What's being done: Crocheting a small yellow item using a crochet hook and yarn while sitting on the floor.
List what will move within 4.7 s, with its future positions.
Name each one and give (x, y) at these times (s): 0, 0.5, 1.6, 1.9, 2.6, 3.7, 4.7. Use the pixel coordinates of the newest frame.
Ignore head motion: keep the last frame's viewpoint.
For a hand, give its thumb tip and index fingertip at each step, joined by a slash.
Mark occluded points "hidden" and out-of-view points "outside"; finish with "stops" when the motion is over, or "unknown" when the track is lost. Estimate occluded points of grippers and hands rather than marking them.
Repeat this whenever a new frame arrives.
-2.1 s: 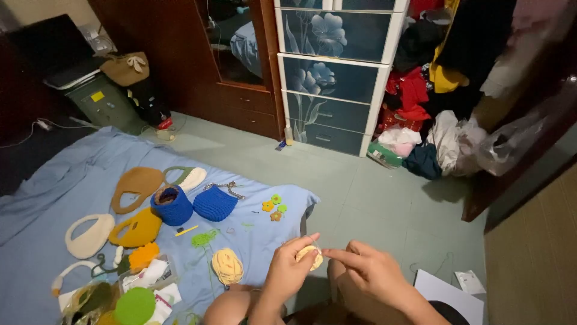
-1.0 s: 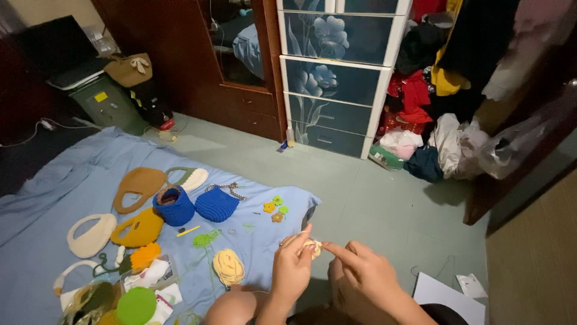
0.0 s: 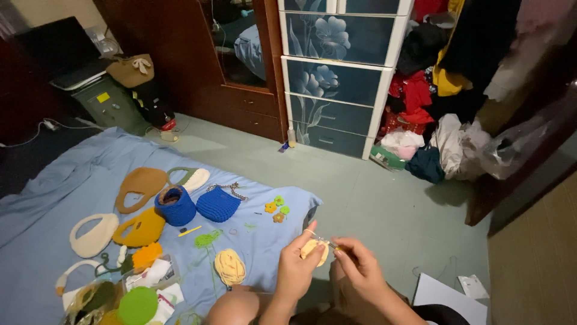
small yellow crochet piece: (315, 252) (309, 258) (316, 262) (312, 262) (319, 267) (318, 244) (317, 256)
crochet hook: (330, 243) (328, 253) (336, 252) (338, 255) (333, 257) (325, 238) (332, 247)
left hand: (321, 251)/(317, 225) (314, 259)/(322, 232) (320, 262)/(322, 229) (313, 262)/(323, 232) (323, 267)/(328, 236) (319, 246)/(320, 228) (317, 255)/(317, 233)
right hand: (339, 257)/(334, 243) (346, 266)/(333, 256) (345, 261)/(338, 254) (347, 263)/(337, 256) (345, 264)/(329, 255) (343, 260)/(327, 241) (344, 256)/(327, 246)

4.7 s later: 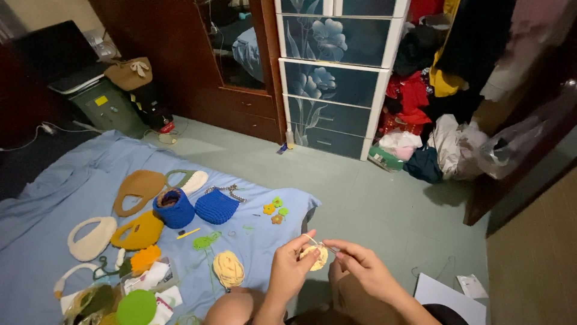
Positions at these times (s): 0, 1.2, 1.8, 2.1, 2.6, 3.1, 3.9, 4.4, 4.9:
crochet hook: (330, 247) (327, 254) (332, 258) (328, 258) (324, 247) (322, 239) (332, 246) (331, 247) (328, 249)
left hand: (315, 256)/(315, 234) (312, 260)/(319, 234) (322, 265)/(321, 234) (317, 259)/(319, 237) (318, 255)/(319, 248) (322, 252)/(317, 234) (321, 256)/(321, 236) (325, 252)/(325, 231) (316, 255)/(317, 232)
right hand: (341, 257)/(325, 247) (345, 267)/(332, 257) (345, 265)/(330, 254) (355, 271)/(331, 257) (350, 267)/(329, 247) (338, 259)/(326, 243) (346, 258)/(331, 244) (338, 250)/(329, 243) (345, 265)/(332, 251)

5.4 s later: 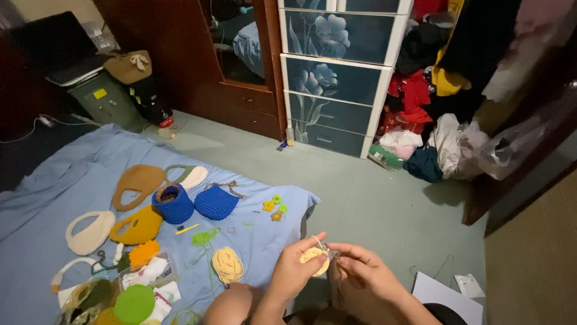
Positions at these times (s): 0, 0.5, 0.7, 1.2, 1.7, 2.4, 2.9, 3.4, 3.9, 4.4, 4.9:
small yellow crochet piece: (315, 261) (311, 259) (313, 254) (323, 247) (312, 248) (324, 243) (311, 255) (309, 262) (318, 262) (315, 253) (323, 251)
crochet hook: (333, 255) (325, 255) (324, 251) (327, 237) (323, 245) (336, 250) (329, 246) (332, 260) (331, 255) (326, 250) (326, 239)
left hand: (322, 260)/(325, 237) (314, 258)/(317, 237) (315, 255)/(319, 234) (327, 250)/(318, 227) (315, 251)/(320, 240) (325, 251)/(332, 234) (320, 256)/(319, 230) (315, 264)/(325, 241) (320, 261)/(324, 250) (319, 254)/(323, 238) (326, 252)/(317, 229)
right hand: (345, 261)/(329, 247) (358, 271)/(330, 256) (355, 269)/(329, 252) (341, 255)/(331, 244) (349, 267)/(328, 248) (342, 252)/(328, 243) (348, 262)/(334, 248) (352, 267)/(339, 262) (355, 266)/(331, 254) (357, 269)/(330, 250) (339, 257)/(329, 244)

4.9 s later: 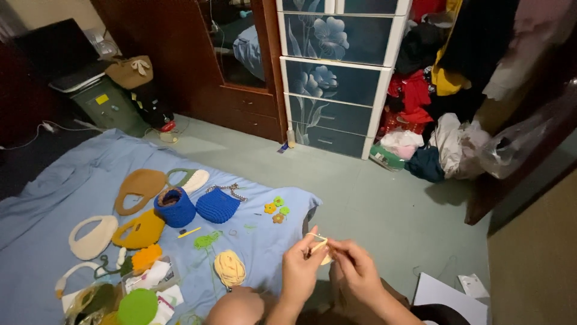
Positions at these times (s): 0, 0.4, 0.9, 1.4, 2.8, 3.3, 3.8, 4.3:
small yellow crochet piece: (322, 251) (313, 250) (320, 256) (315, 253) (307, 256) (319, 264) (325, 267) (315, 268)
crochet hook: (325, 239) (323, 246) (334, 252) (329, 243) (328, 252) (335, 254) (338, 256) (324, 259)
left hand: (325, 252)/(317, 229) (315, 253)/(320, 246) (322, 253)/(327, 243) (321, 253)/(320, 234) (310, 257)/(322, 246) (326, 263)/(328, 254) (321, 262)/(327, 254) (313, 258)/(320, 252)
right hand: (338, 257)/(328, 244) (351, 268)/(329, 247) (344, 261)/(328, 249) (341, 257)/(334, 244) (346, 264)/(332, 253) (344, 261)/(329, 249) (351, 263)/(334, 253) (363, 276)/(330, 261)

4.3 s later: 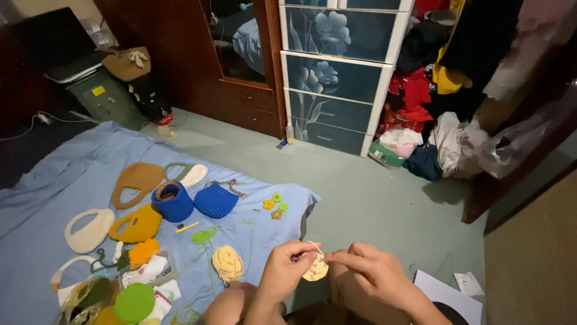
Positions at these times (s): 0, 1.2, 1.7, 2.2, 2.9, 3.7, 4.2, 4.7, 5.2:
small yellow crochet piece: (315, 266) (317, 265) (315, 262) (318, 244) (310, 246) (338, 271) (321, 258) (314, 241) (307, 248)
crochet hook: (324, 257) (335, 255) (323, 255) (326, 239) (321, 243) (354, 261) (341, 254) (333, 237) (330, 244)
left hand: (312, 257)/(320, 250) (314, 256)/(318, 241) (312, 253)/(317, 244) (321, 249)/(322, 231) (316, 248)/(318, 234) (335, 281)/(324, 243) (326, 258)/(332, 236) (320, 242)/(313, 211) (313, 251)/(320, 220)
right hand: (362, 274)/(329, 259) (348, 261)/(330, 252) (352, 270)/(327, 255) (340, 259)/(326, 245) (345, 264)/(325, 247) (375, 279)/(352, 266) (354, 265)/(336, 252) (341, 248)/(334, 237) (346, 258)/(333, 248)

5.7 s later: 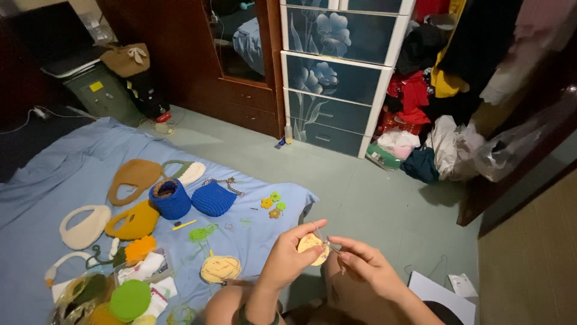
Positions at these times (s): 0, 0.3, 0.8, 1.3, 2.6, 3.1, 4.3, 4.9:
small yellow crochet piece: (313, 249) (311, 247) (317, 237) (319, 237) (315, 240) (309, 239) (318, 253) (332, 239)
crochet hook: (334, 250) (330, 246) (328, 233) (330, 233) (337, 240) (333, 246) (331, 245) (338, 227)
left hand: (318, 252)/(325, 224) (313, 248)/(321, 225) (320, 240)/(322, 219) (320, 239)/(316, 218) (324, 245)/(327, 223) (314, 247)/(327, 227) (319, 244)/(328, 232) (335, 240)/(330, 219)
right hand: (346, 256)/(331, 240) (354, 263)/(330, 247) (349, 253)/(333, 234) (350, 251)/(333, 231) (347, 253)/(338, 240) (350, 260)/(339, 249) (363, 266)/(336, 247) (348, 246)/(340, 235)

